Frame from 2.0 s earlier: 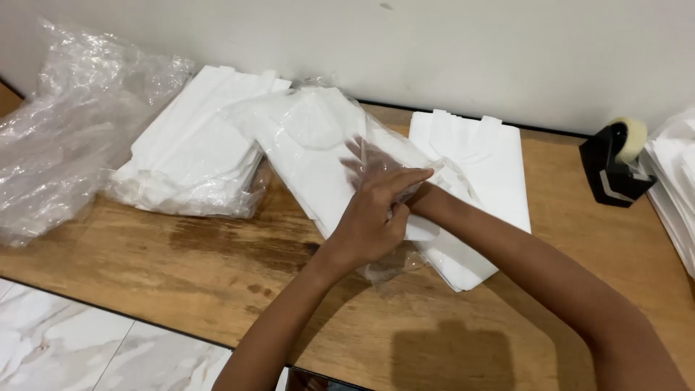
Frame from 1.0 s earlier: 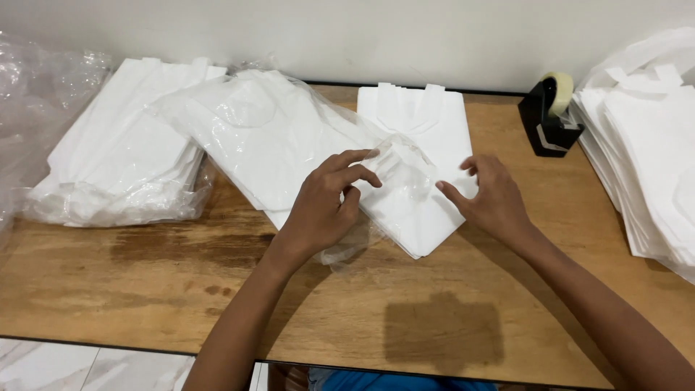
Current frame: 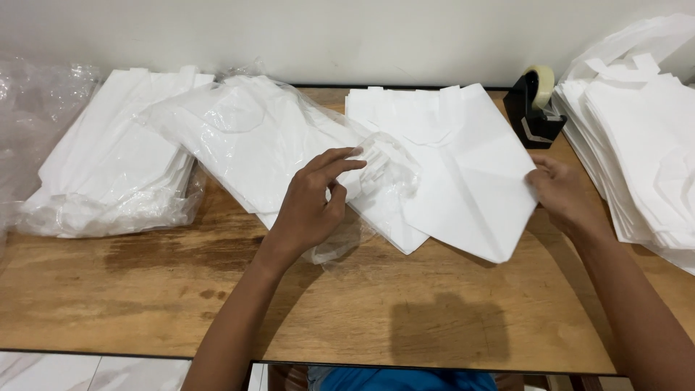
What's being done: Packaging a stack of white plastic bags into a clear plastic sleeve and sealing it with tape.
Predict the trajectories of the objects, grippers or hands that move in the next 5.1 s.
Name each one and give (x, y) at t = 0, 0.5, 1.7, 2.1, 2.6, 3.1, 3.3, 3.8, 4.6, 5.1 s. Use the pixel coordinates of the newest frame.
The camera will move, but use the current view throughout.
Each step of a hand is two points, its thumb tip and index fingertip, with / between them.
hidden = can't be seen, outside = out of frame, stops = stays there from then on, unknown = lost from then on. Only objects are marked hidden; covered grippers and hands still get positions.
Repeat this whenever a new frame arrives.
bunch of folded white bags: (465, 172) (464, 159) (467, 268) (454, 294) (444, 248) (419, 237) (390, 219) (316, 176) (289, 167) (282, 158)
left hand: (334, 187)/(365, 164) (337, 185)/(365, 161) (322, 168)/(353, 141) (325, 172)/(349, 139) (299, 200)/(343, 141) (300, 215)/(358, 175) (313, 218)/(368, 175) (322, 219)/(371, 176) (316, 217)/(369, 175) (320, 215)/(368, 171)
right hand: (531, 176)/(520, 159) (493, 196)/(502, 173) (572, 298)/(552, 271) (547, 288)/(525, 268) (542, 269)/(528, 256) (518, 269)/(505, 246) (487, 258)/(478, 231) (397, 202)/(394, 174) (364, 196)/(402, 156) (313, 208)/(304, 171)

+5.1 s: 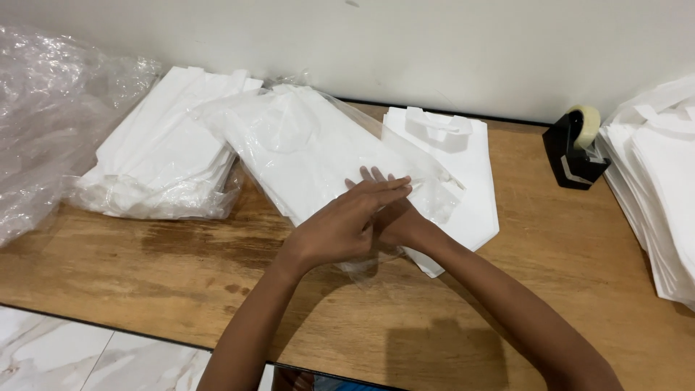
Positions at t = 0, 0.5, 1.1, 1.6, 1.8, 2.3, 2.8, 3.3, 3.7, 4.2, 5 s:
bunch of folded white bags: (447, 182) (447, 182) (447, 182) (447, 182) (458, 193) (509, 193) (580, 145) (584, 199) (543, 219) (519, 210) (548, 267)
left hand: (361, 226)/(413, 189) (363, 223)/(409, 184) (367, 209)/(407, 177) (376, 212)/(413, 180) (377, 213)/(413, 179) (376, 206)/(409, 174) (372, 196)/(399, 175) (322, 143)/(386, 169) (392, 181)/(379, 190) (392, 184)/(380, 184) (363, 174)/(385, 164)
right hand: (345, 218)/(340, 181) (333, 197)/(326, 171) (396, 229)/(393, 222) (466, 223)/(520, 199) (475, 224)/(523, 199) (539, 198)/(542, 184) (652, 177)/(662, 163) (620, 200)/(621, 183) (593, 207)/(579, 191) (481, 190)/(502, 130) (497, 201)/(488, 176)

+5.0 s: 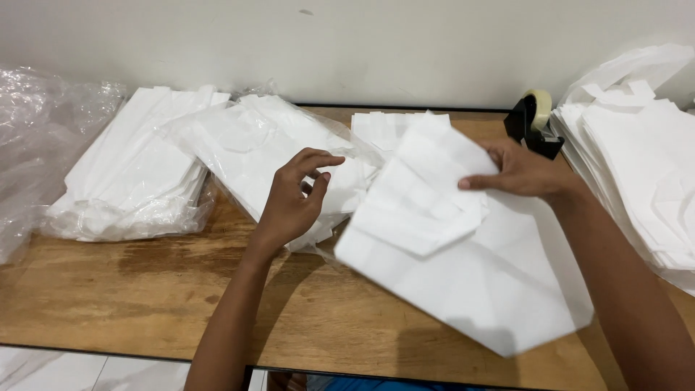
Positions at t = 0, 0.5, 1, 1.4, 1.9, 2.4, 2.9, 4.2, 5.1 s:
bunch of folded white bags: (462, 234) (415, 265) (423, 263) (400, 258) (377, 233) (366, 223) (353, 216) (332, 199) (319, 196)
left hand: (324, 172)/(344, 162) (331, 194)/(358, 169) (309, 222)/(355, 166) (325, 232)/(373, 187) (341, 208)/(377, 195) (341, 211)/(376, 194) (351, 216)/(381, 199) (342, 204)/(369, 189) (346, 206)/(372, 192)
right hand: (455, 186)/(447, 164) (408, 196)/(396, 178) (421, 201)/(414, 183) (390, 194)/(390, 182) (364, 188)/(369, 148) (354, 166)/(356, 165) (348, 240)/(345, 212) (313, 183)/(321, 155) (290, 152)/(280, 132)

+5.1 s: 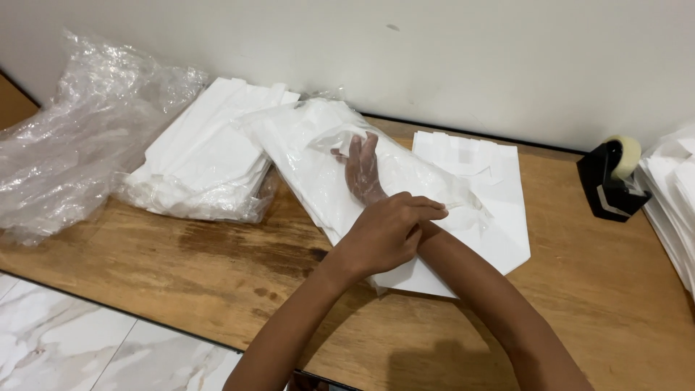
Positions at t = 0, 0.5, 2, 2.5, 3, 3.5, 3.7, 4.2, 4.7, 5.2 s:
clear plastic sleeve of white bags: (354, 177) (351, 176) (351, 175) (351, 175) (355, 178) (353, 176) (351, 175) (353, 174) (356, 175) (368, 176)
bunch of folded white bags: (388, 212) (385, 212) (387, 213) (362, 191) (369, 191) (364, 187) (359, 185) (356, 178) (357, 177) (371, 176)
left hand: (415, 227)/(443, 217) (409, 221)/(440, 213) (409, 221)/(442, 212) (410, 225)/(439, 215) (416, 225)/(443, 220) (411, 222)/(437, 217) (410, 221)/(440, 214) (413, 222)/(442, 211) (409, 217)/(439, 203) (416, 220)/(446, 214)
right hand: (356, 161)/(353, 141) (335, 193)/(360, 168) (340, 160)/(341, 148) (321, 144)/(329, 136) (341, 176)/(346, 149) (325, 183)/(329, 155) (355, 209)/(355, 174) (345, 219)/(347, 180) (382, 221)/(376, 195) (505, 236)/(538, 226)

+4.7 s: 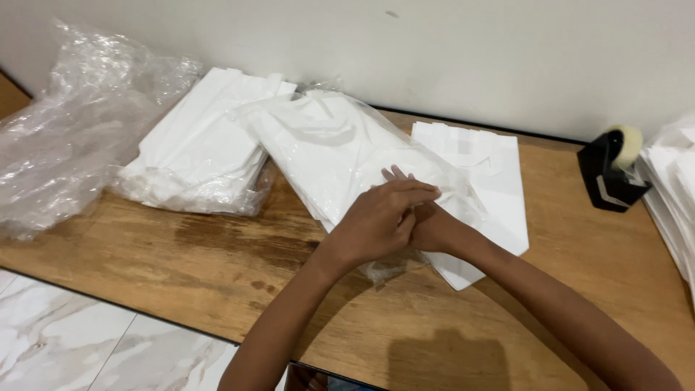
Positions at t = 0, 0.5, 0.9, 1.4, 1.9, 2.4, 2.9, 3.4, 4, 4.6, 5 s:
bunch of folded white bags: (353, 171) (408, 177) stops
bunch of folded white bags: (470, 198) (470, 198) (477, 204) (493, 208) (519, 215) (583, 198) (564, 305) (536, 326) (537, 296) (501, 281) (497, 281)
left hand: (406, 212)/(437, 197) (413, 215)/(443, 208) (408, 245)/(419, 206) (399, 233)/(399, 213) (403, 234)/(400, 208) (406, 204)/(427, 185) (388, 188)/(418, 173) (398, 192)/(423, 171) (402, 204)/(423, 192) (394, 221)/(425, 194) (402, 215)/(427, 208)
right hand: (380, 214)/(373, 188) (503, 229)/(537, 219) (495, 236)/(530, 224) (537, 233)/(557, 220) (552, 226)/(559, 214) (644, 218)/(642, 189) (631, 273)/(599, 236) (561, 280)/(525, 252) (573, 259)/(540, 227) (541, 257)/(519, 237) (528, 257)/(511, 230)

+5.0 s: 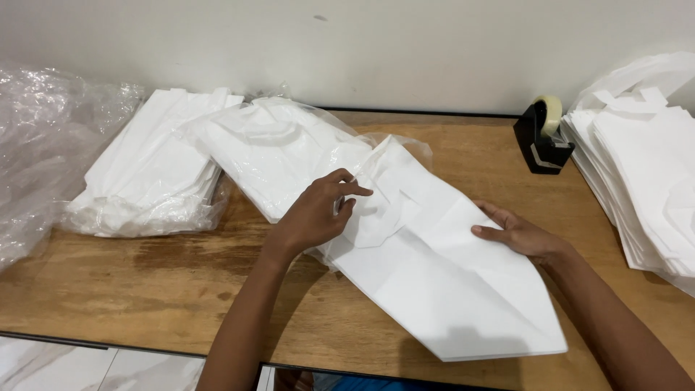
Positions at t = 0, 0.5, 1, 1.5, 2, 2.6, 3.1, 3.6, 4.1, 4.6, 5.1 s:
clear plastic sleeve of white bags: (304, 166) (302, 165) (305, 167) (309, 167) (308, 168) (309, 167) (308, 169) (298, 162) (296, 157) (298, 158) (290, 163)
bunch of folded white bags: (440, 252) (442, 258) (417, 250) (393, 234) (388, 225) (376, 216) (371, 221) (377, 231) (351, 200) (320, 182) (305, 173)
left hand: (347, 205)/(370, 195) (346, 195)/(366, 185) (369, 215)/(393, 201) (370, 211)/(390, 200) (375, 217)/(395, 202) (368, 212)/(381, 184) (365, 193)/(373, 182) (361, 187)/(368, 177) (363, 190)/(374, 180) (369, 193)/(379, 182) (370, 193)/(381, 183)
right hand: (472, 227)/(457, 205) (472, 229)/(456, 204) (460, 225)/(446, 204) (463, 227)/(453, 226) (449, 241)/(447, 231) (442, 220)/(442, 215) (360, 199)/(366, 205) (311, 153)/(308, 134) (331, 169)/(327, 156) (278, 123)/(274, 116) (265, 120)/(267, 111)

